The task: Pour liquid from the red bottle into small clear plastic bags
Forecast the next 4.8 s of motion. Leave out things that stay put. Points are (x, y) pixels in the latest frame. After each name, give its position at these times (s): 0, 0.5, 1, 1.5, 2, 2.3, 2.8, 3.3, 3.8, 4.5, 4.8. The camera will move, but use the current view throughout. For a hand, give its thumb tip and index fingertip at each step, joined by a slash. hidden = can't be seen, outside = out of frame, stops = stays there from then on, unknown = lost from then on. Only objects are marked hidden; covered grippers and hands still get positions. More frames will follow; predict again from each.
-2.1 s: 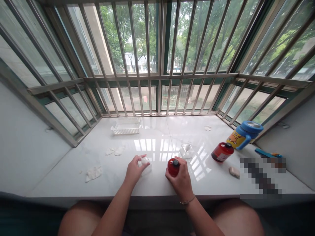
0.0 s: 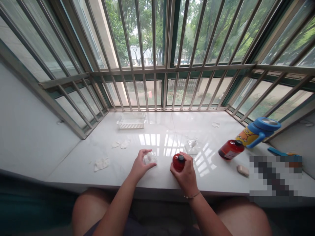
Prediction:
black bottle cap: (181, 159) (181, 159) (182, 159) (181, 159) (180, 158) (181, 157) (180, 157) (181, 157) (181, 157) (180, 154) (164, 153)
small translucent bottle cap: (149, 155) (146, 151) (139, 147) (123, 142) stops
left hand: (155, 164)/(149, 153) (150, 153)/(149, 150) (142, 148)/(141, 144) (126, 142)/(125, 139) (147, 145)/(148, 141) (179, 163)/(184, 155) (182, 165)/(180, 153) (180, 163)/(180, 156) (180, 164)/(181, 154) (182, 158)/(180, 154) (165, 157)/(163, 151)

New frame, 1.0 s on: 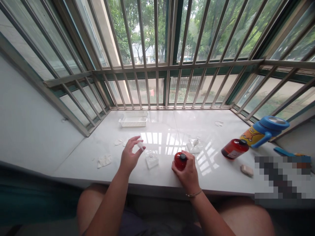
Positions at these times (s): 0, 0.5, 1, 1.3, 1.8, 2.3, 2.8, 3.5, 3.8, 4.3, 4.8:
black bottle cap: (183, 157) (183, 157) (182, 157) (182, 156) (182, 155) (183, 155) (183, 155) (182, 152) (165, 151) (128, 163) (129, 163)
small translucent bottle cap: (141, 145) (125, 140) stops
left hand: (143, 146)/(142, 142) (128, 140)/(127, 137) (148, 143)/(149, 139) (181, 161)/(185, 153) (183, 163)/(181, 151) (181, 161)/(181, 154) (182, 162)/(183, 152) (184, 156)/(181, 152) (166, 155)/(165, 149) (131, 164)/(130, 163) (145, 164)/(139, 152)

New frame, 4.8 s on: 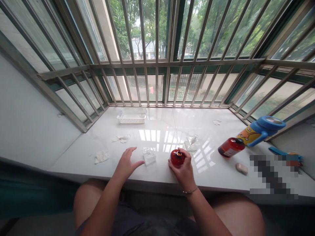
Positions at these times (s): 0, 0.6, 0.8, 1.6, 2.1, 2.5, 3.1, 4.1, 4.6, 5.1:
red bottle: (178, 158) (176, 163) (175, 163) (173, 167) (170, 167) (170, 168) (174, 167) (177, 164) stops
small clear square bottle: (149, 157) (150, 158) (150, 159) (148, 162) (148, 163) (150, 167) (156, 172) stops
left hand: (142, 161)/(137, 149) (154, 163)/(147, 152) (154, 165)/(148, 153) (152, 167)/(145, 156) (152, 171)/(145, 155) (153, 175)/(146, 157) (160, 183)/(155, 162) (164, 185)/(157, 164) stops
right hand: (171, 160)/(181, 150) (173, 169)/(183, 157) (170, 168)/(180, 156) (167, 175)/(176, 157) (162, 175)/(173, 158) (165, 175)/(171, 158) (174, 170)/(173, 156) (177, 166)/(170, 156) stops

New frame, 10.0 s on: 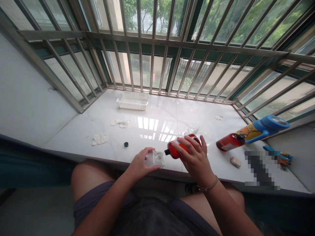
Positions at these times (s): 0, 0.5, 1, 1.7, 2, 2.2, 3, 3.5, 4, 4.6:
right hand: (180, 151)/(172, 143) (180, 150)/(172, 143) (180, 150)/(172, 142) (180, 150)/(171, 142) (180, 150)/(171, 143) (180, 149)/(171, 143) (181, 149)/(170, 143) (180, 148)/(169, 144) (179, 149)/(167, 144) (176, 149)/(166, 146)

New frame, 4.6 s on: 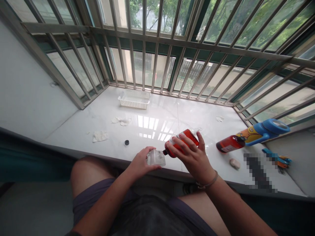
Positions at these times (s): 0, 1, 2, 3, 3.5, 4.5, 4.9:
red bottle: (181, 144) (178, 145) (176, 153) (169, 149) (173, 149) (171, 148) (169, 148)
black bottle cap: (127, 142) (127, 142) (127, 142) (127, 141) (156, 147) (176, 146) (174, 145)
small clear square bottle: (156, 158) (156, 158) (160, 148) (165, 148) stops
left hand: (161, 168)/(156, 150) (161, 167)/(156, 150) (156, 156)/(152, 142) (127, 144)/(128, 136) (152, 145)/(148, 138) (171, 156)/(171, 137) (172, 157)/(171, 137)
right hand: (178, 149)/(168, 145) (177, 151)/(166, 146) (169, 158)/(179, 146) (162, 154)/(171, 143) (169, 159)/(174, 149) (175, 150)/(174, 144) (176, 153)/(181, 144)

